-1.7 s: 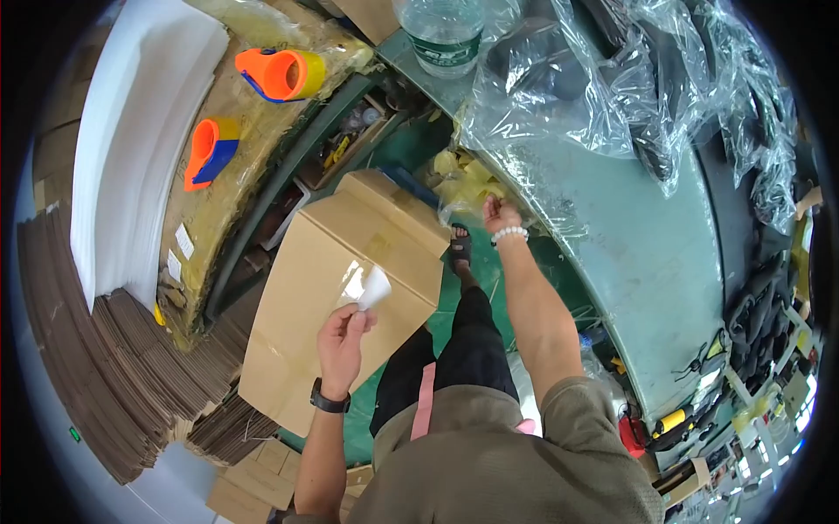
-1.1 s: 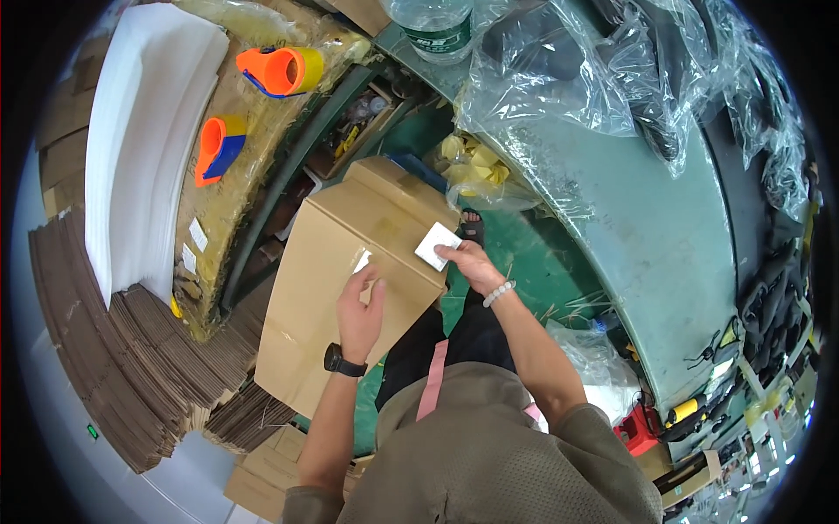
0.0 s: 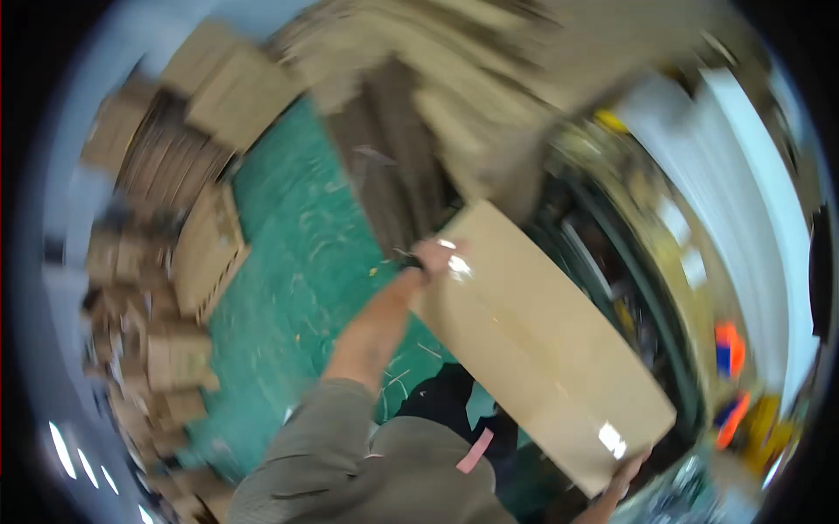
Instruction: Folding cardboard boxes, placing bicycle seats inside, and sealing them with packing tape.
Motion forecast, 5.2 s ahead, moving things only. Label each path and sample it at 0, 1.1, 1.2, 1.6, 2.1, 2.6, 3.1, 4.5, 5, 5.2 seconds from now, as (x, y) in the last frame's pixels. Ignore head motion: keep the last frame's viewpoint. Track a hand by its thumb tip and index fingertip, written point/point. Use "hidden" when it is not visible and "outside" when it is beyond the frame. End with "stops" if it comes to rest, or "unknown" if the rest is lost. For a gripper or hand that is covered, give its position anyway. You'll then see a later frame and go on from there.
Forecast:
sealed long cardboard box: (544, 343) (196, 347) (181, 347) (148, 339) (136, 315) (147, 299) (135, 293) (154, 260) stops
left hand: (423, 247)/(411, 255) (195, 391)/(210, 403) (187, 397)/(201, 408) (168, 402)/(182, 411) (145, 366)/(154, 376) (152, 341)/(158, 350) (161, 312)/(163, 311) (160, 274)/(163, 274) (158, 267)/(161, 268) (158, 265)/(162, 267)
right hand: (640, 427)/(627, 424) (247, 234)/(279, 232) (214, 235)/(242, 231) (157, 253)/(170, 246) (150, 250)/(160, 247) (163, 247)/(171, 245) (143, 293)/(144, 290) (173, 226)/(176, 223) stops

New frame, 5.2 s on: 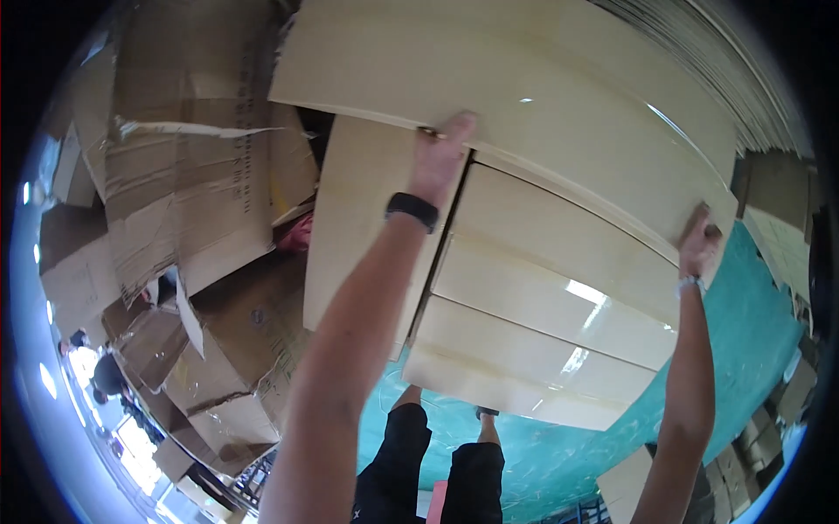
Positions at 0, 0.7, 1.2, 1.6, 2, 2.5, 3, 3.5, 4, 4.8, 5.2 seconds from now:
sealed long cardboard box: (511, 85) (573, 123) (553, 128) (534, 124) (513, 124) (574, 181) (677, 215) (677, 215) hidden hidden hidden
foldable cardboard box: (627, 485) (627, 485) (627, 485) (627, 485) (627, 485) (627, 485) (627, 485) (627, 485) (627, 485) outside outside
left hand: (474, 116)/(454, 112) (454, 119)/(444, 119) (267, 82)/(256, 80) (270, 77)/(261, 75) (302, 65)/(281, 77) (465, 399)/(457, 379) (458, 455)/(447, 444) (538, 489)/(531, 480) outside/(574, 518) outside outside
right hand: (707, 204)/(707, 220) (702, 204)/(706, 225) (702, 195)/(712, 219) (697, 209)/(702, 206) (713, 213)/(718, 235) (697, 192)/(712, 204) (485, 489)/(488, 489) outside/(457, 522) outside outside outside

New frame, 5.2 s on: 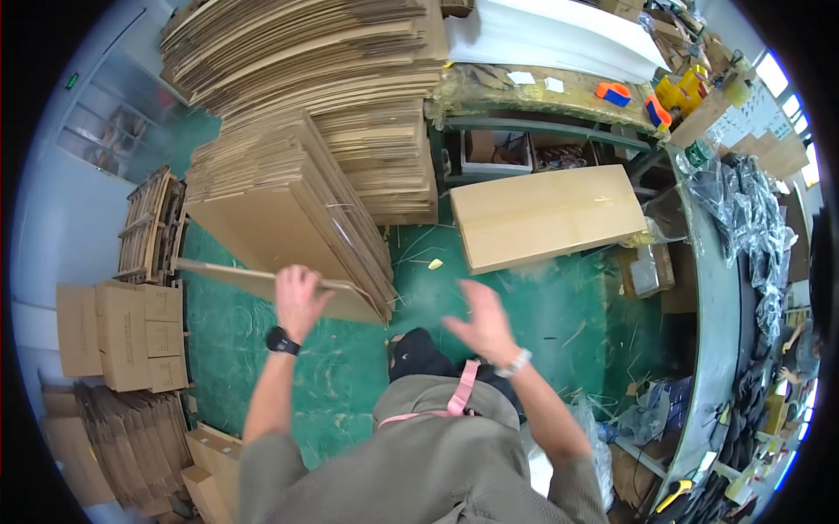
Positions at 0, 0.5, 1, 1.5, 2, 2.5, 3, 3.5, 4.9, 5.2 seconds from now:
foldable cardboard box: (278, 286) (332, 316) (472, 223) (606, 201) (563, 220) (584, 193) (580, 191) (559, 214) (567, 221) (567, 226)
left hand: (331, 291)/(320, 278) (236, 307)/(221, 303) (572, 121)/(512, 120) (679, 187)/(677, 166) (642, 201)/(634, 161) (662, 203)/(663, 190) (483, 175)/(455, 167) (530, 228)/(492, 210) (569, 186)/(547, 161) (570, 192)/(547, 170)
right hand: (453, 326)/(463, 293) (473, 303)/(468, 300) (587, 207)/(585, 204) (703, 172)/(693, 167) (687, 180)/(677, 188) (679, 155)/(680, 159) (688, 136)/(681, 126) (655, 180)/(645, 155) (625, 110)/(622, 105) (622, 110)/(619, 99)

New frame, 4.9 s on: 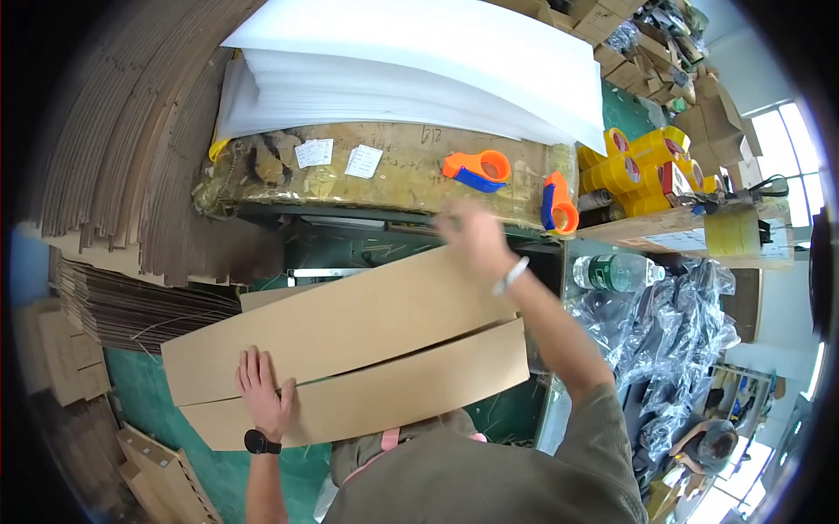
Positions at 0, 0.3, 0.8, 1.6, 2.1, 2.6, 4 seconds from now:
foldable cardboard box: (354, 351) (350, 353) (299, 367) (288, 371) (293, 372) (217, 402) (272, 372)
orange and blue tape dispenser: (477, 170) (478, 173) (327, 228) (324, 396) (373, 455) (242, 443) (268, 381)
left hand: (289, 381)/(263, 353) (297, 381)/(269, 355) (312, 374)/(287, 344) (310, 364)/(287, 336) (304, 368)/(280, 340) (219, 420)/(235, 422) (188, 374)/(209, 368)
right hand: (444, 239)/(449, 224) (487, 193)/(490, 173) (329, 222)/(340, 198) (335, 420)/(345, 386) (371, 453)/(380, 432) (290, 457)/(243, 449) (297, 392)/(273, 369)

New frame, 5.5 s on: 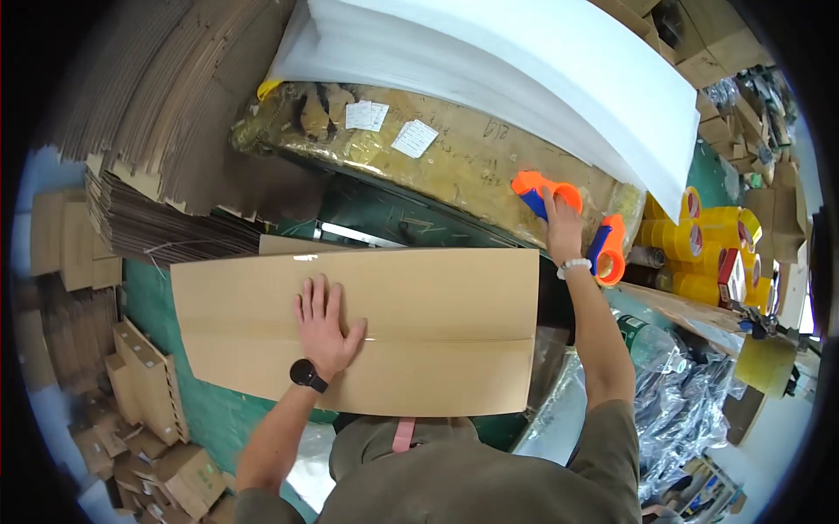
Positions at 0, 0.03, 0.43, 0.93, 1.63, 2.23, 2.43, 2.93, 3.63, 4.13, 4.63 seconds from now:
foldable cardboard box: (363, 332) (363, 333) (353, 326) (349, 319) (363, 286) (381, 274) (362, 301) (376, 303) (371, 313) stops
black bicycle seat in plastic bag: hidden hidden hidden hidden (611, 369) (611, 369) (611, 369) (611, 369) (612, 333) (562, 398) (346, 384)
black bicycle seat in plastic bag: hidden hidden hidden hidden (621, 416) (621, 416) (621, 416) (621, 416) (617, 396) (594, 410) (579, 421)
right hand: (542, 221)/(550, 189) (539, 220)/(548, 189) (519, 318)/(541, 309) (535, 350)/(536, 356) (467, 457)/(457, 437) (486, 427)/(496, 415) (498, 416)/(507, 405) (483, 417)/(496, 405) (575, 419)/(591, 421) (567, 428)/(588, 427) (555, 447)/(573, 448)

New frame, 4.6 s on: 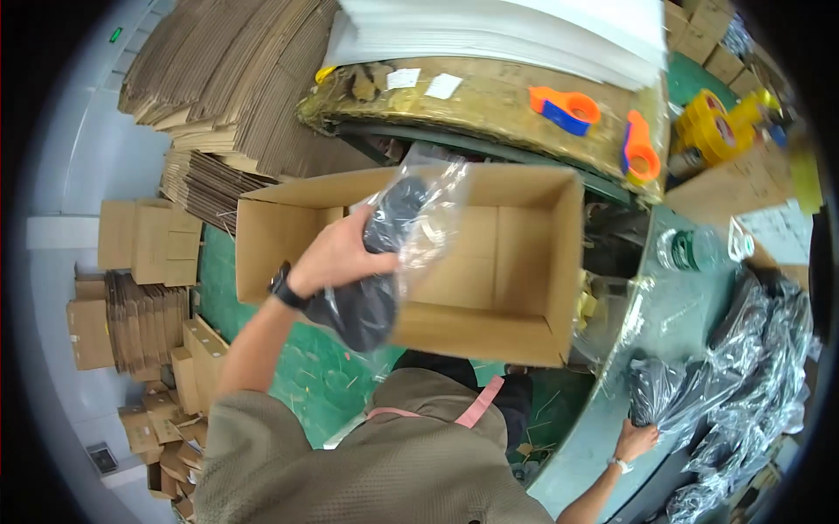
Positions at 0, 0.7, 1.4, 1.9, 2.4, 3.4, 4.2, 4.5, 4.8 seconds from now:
black bicycle seat in plastic bag: (380, 262) (336, 264) (323, 258) (323, 258) (323, 258) (323, 258) hidden hidden hidden
black bicycle seat in plastic bag: (658, 390) (382, 250) (360, 251) (352, 243) (345, 236) (345, 236) hidden hidden hidden
black bicycle seat in plastic bag: (745, 316) (745, 316) (745, 316) (745, 316) (708, 359) (382, 264) (341, 231) hidden hidden
black bicycle seat in plastic bag: hidden hidden (719, 368) (691, 399) (689, 398) (443, 253) (397, 223) (493, 324) hidden
left hand: (394, 265)/(381, 221) (339, 247)/(332, 239) (377, 217)/(378, 205) (721, 349)/(727, 300) (680, 367)/(677, 347) (397, 253)/(405, 251) (391, 277)/(400, 269) (554, 313)/(566, 299) (677, 408)/(698, 375)
right hand: (630, 425)/(650, 428) (364, 277)/(387, 257) (509, 270)/(525, 253) (650, 399)/(662, 412) (655, 401)/(664, 414) (486, 277)/(488, 240) (384, 251)/(391, 242) (642, 389)/(651, 389) (691, 454)/(705, 453)

